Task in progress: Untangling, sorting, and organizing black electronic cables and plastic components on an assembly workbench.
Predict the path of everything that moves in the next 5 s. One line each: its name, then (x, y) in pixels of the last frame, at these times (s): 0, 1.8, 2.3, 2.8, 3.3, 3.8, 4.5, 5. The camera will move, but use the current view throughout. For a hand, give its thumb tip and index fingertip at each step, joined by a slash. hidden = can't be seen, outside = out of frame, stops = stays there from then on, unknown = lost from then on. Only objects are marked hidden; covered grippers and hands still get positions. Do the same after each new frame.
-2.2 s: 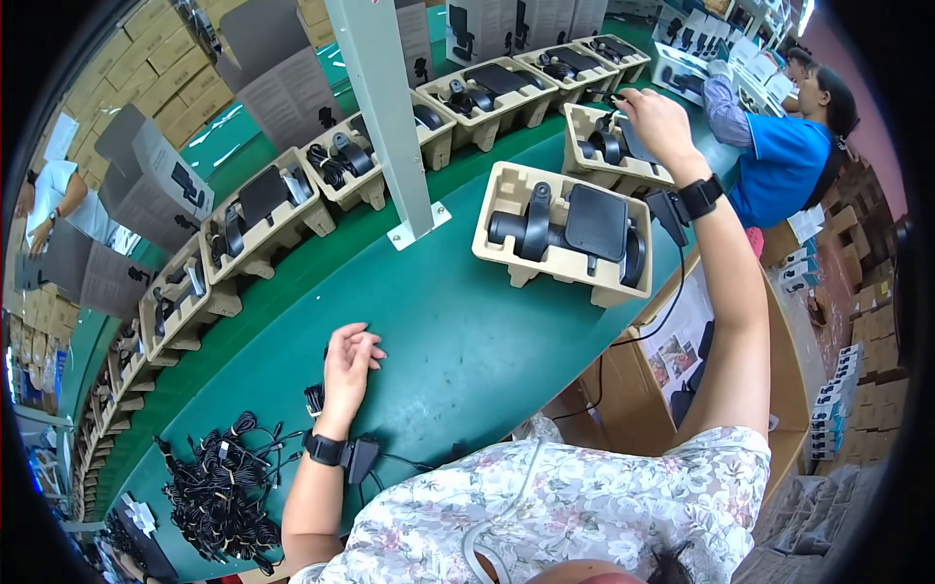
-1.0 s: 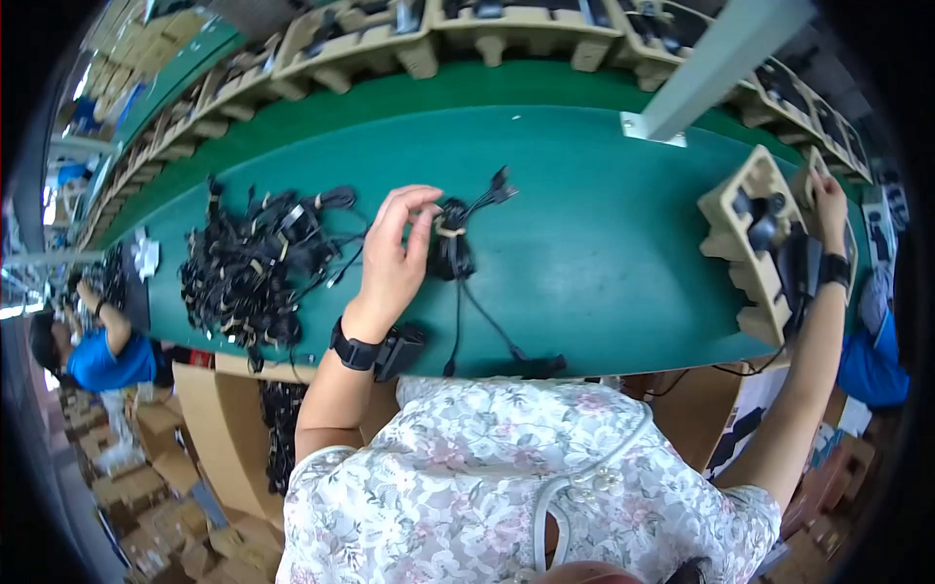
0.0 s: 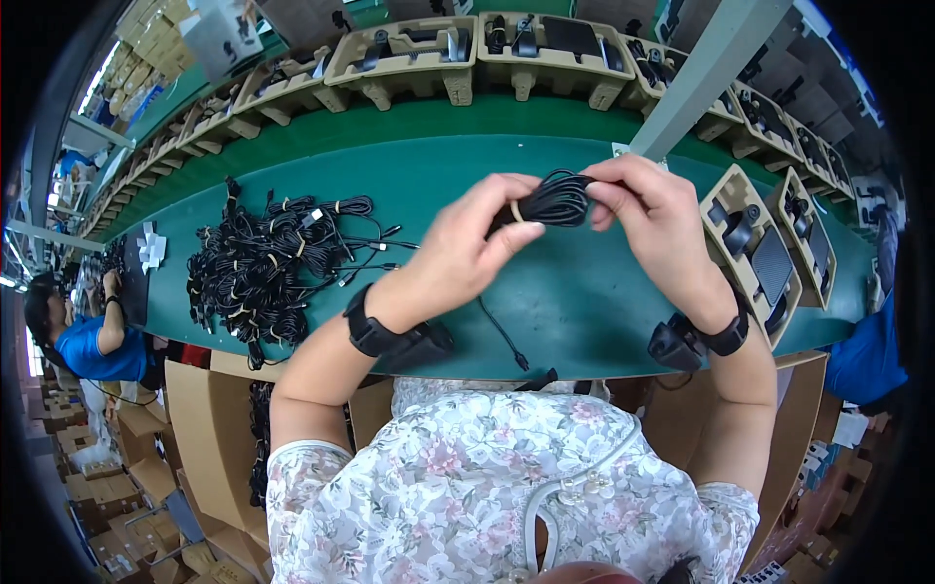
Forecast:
coiled black cable: (523, 212) (511, 39) (528, 34) (525, 33) (525, 33) hidden hidden hidden
coiled black cable: (564, 196) (771, 201) (743, 195) (740, 214) (708, 165) (711, 188) (704, 196) (704, 196)
left hand: (538, 247)/(533, 207) (499, 32)/(521, 23) (517, 38)/(544, 3) (599, 136)/(645, 107) (666, 216)/(698, 165) (649, 224)/(698, 178) (659, 198)/(703, 185) (657, 181)/(698, 127)
right hand: (592, 208)/(585, 182) (789, 211)/(783, 201) (753, 191)/(758, 208) (741, 191)/(749, 206) (686, 179)/(705, 171) (657, 214)/(671, 198) (704, 483)/(712, 481) (595, 504)/(638, 469)

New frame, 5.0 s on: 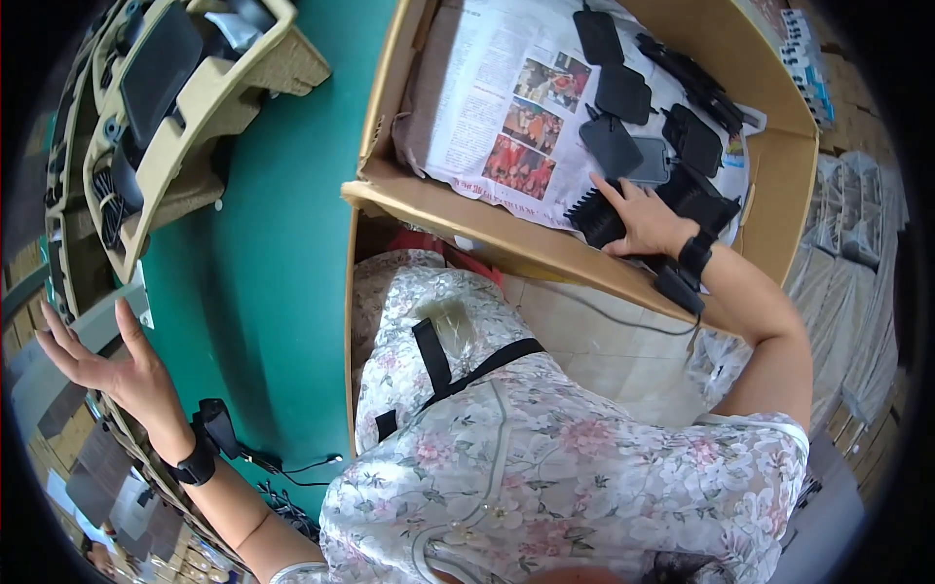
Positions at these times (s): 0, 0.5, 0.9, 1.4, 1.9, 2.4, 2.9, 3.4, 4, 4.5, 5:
coiled black cable: (258, 437) (258, 437) (258, 437) (258, 437) (258, 437) (258, 437) (258, 437) (258, 437) (258, 437) (253, 440) (244, 486)
stack of black plastic plates: (606, 216) (607, 194) (606, 182) (613, 67) (242, 377) (273, 363) stops
black plastic plate: hidden hidden hidden hidden (166, 423) (133, 383) (150, 486) (57, 255) (96, 407) stops
left hand: (118, 293)/(42, 322) (143, 357)/(94, 365) (169, 363)/(129, 358) (208, 374)/(166, 373) (231, 385)/(187, 353) (223, 381)/(174, 390) (180, 442)/(158, 428) (233, 465)/(220, 465) (240, 451)/(229, 451) (235, 471)/(223, 478) (251, 461)/(247, 447)
right hand: (614, 252)/(594, 177) (619, 216)/(601, 166) (608, 208)/(603, 169) (637, 54)/(628, 22) (186, 344)/(160, 305) (142, 326)/(137, 299) (124, 419)/(120, 399) (50, 250)/(47, 216) (236, 401)/(221, 379) (260, 431)/(237, 418) (247, 485)/(232, 492)

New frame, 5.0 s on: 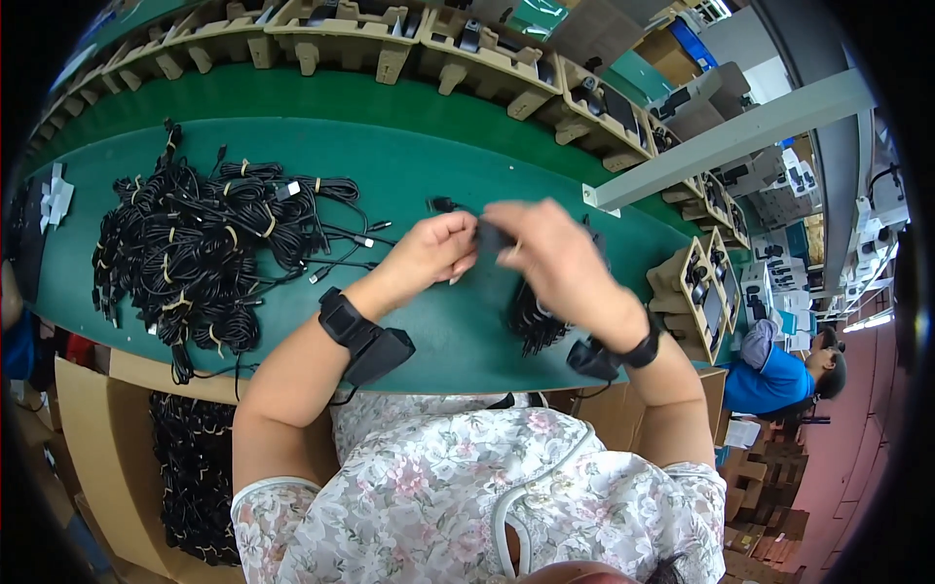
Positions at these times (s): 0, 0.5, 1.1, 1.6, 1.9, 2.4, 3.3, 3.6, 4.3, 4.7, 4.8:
coiled black cable: (486, 234) (619, 75) (586, 85) (593, 88) hidden hidden hidden hidden hidden hidden hidden
black plastic plate: (584, 279) (584, 279) (584, 279) (584, 279) (584, 279) (579, 280) (592, 65) (582, 70) hidden hidden hidden
coiled black cable: (330, 188) (330, 188) (330, 188) (330, 188) (330, 188) (330, 188) (330, 188) (330, 188) (332, 165) (475, 125) (461, 151)
left hand: (482, 246)/(496, 248) (456, 228)/(452, 209) (448, 238)/(444, 212) (445, 240)/(444, 214) (443, 238)/(448, 217) (439, 233)/(448, 219) (443, 234)/(453, 223) (450, 229)/(459, 219) (473, 240)/(468, 224) (428, 167)/(433, 155) (424, 166)/(431, 156)
right hand: (510, 253)/(500, 218) (625, 79)/(631, 74) (581, 90)/(588, 95) (587, 89)/(589, 91) (597, 89)/(598, 89) (592, 294)/(574, 226) (599, 76)/(597, 85) (590, 81)/(607, 84) (340, 172)/(343, 156) (475, 122)/(463, 120) (474, 147)/(464, 135)

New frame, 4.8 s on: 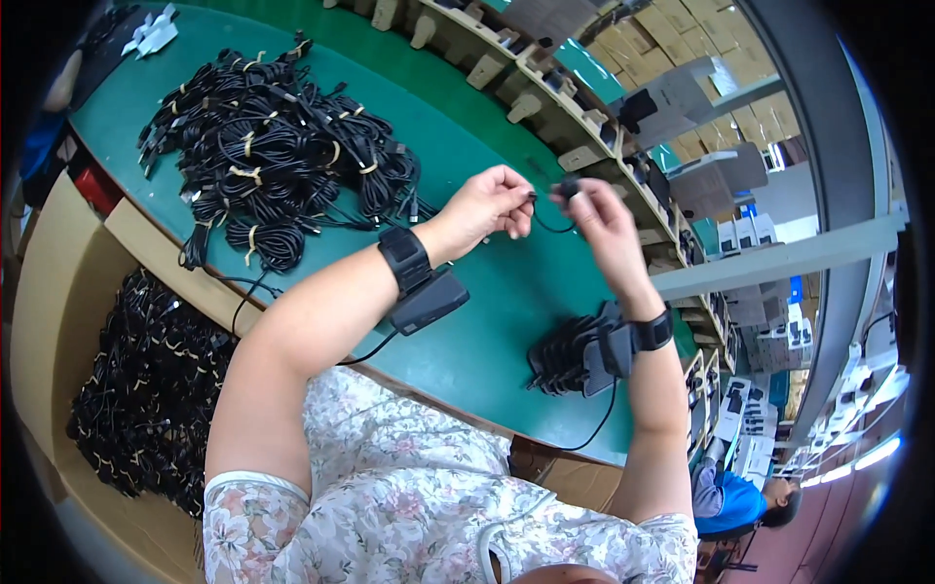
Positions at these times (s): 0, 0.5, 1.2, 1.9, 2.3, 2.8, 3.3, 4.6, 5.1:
black plastic plate: hidden hidden hidden hidden hidden hidden (596, 368) (591, 318) (672, 179)
coiled black cable: (570, 193) (597, 180) (665, 161) (646, 142) (641, 145) hidden hidden hidden hidden
left hand: (528, 194)/(532, 190) (521, 207)/(520, 204) (510, 210)/(505, 198) (498, 208)/(494, 195) (493, 202)/(491, 193) (496, 207)/(496, 200) unknown
right hand: (576, 197)/(569, 184) (576, 201)/(577, 183) (661, 163)/(672, 166) (636, 155)/(644, 167) (636, 153)/(636, 168) (646, 171)/(650, 166) (612, 382)/(635, 343) (588, 332)/(605, 309) (678, 169)/(691, 163)

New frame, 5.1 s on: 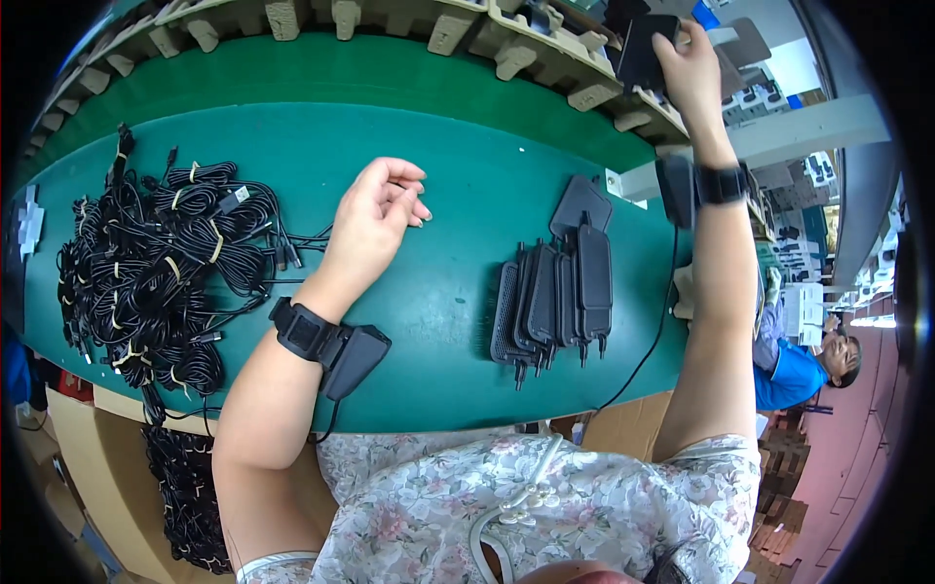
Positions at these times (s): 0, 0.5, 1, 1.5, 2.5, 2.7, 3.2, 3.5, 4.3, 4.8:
black plastic plate: (647, 51) (581, 22) hidden hidden hidden hidden hidden hidden hidden hidden
coiled black cable: hidden hidden hidden (220, 142) (512, 82) (586, 2) (591, 43) (580, 26) hidden hidden
left hand: (412, 190)/(417, 180) (419, 196)/(423, 184) (418, 192)/(429, 178) (440, 191)/(446, 180) (451, 202)/(460, 174) (441, 197)/(446, 170) (444, 205)/(450, 177) (447, 206)/(453, 177) (436, 210)/(449, 184) (435, 211)/(447, 188)
right hand: (651, 36)/(664, 23) (585, 6)/outside (408, 17)/(417, 13) (217, 148)/(233, 147) (522, 108)/(533, 91) (586, 18)/(601, 28) (593, 44)/(601, 40) (577, 27)/(588, 29) (580, 23)/(589, 24) (595, 115)/(579, 91)

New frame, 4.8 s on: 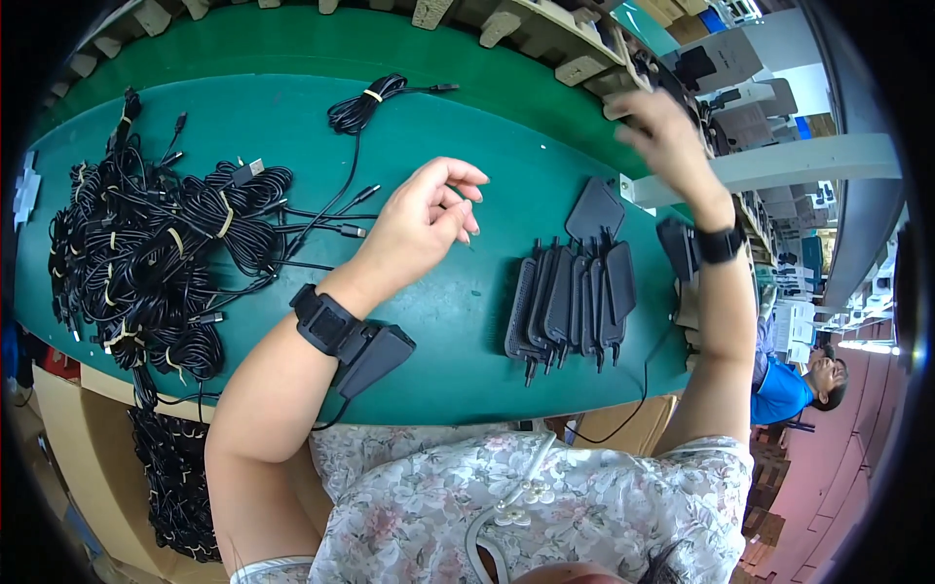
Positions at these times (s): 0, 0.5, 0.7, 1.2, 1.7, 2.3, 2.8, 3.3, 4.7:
black plastic plate: (595, 212) (603, 177) (655, 35) (609, 17) (567, 3) hidden hidden hidden hidden
coiled black cable: (365, 102) (365, 102) (365, 102) (365, 102) (365, 102) (470, 81) (440, 197) (530, 46) outside
left hand: (462, 207)/(476, 185) (467, 200)/(479, 181) (469, 204)/(481, 189) (463, 210)/(482, 195) (461, 207)/(485, 188) (389, 123)/(377, 96) (459, 144)/(471, 167) (425, 152)/(428, 148) (409, 166)/(412, 156)
right hand: (626, 129)/(614, 104) (626, 181)/(621, 157) (661, 42)/(670, 46) (620, 8)/(626, 20) (568, 4)/outside (470, 82)/(468, 71) (421, 119)/(398, 74) (545, 65)/(547, 42) (562, 3)/outside

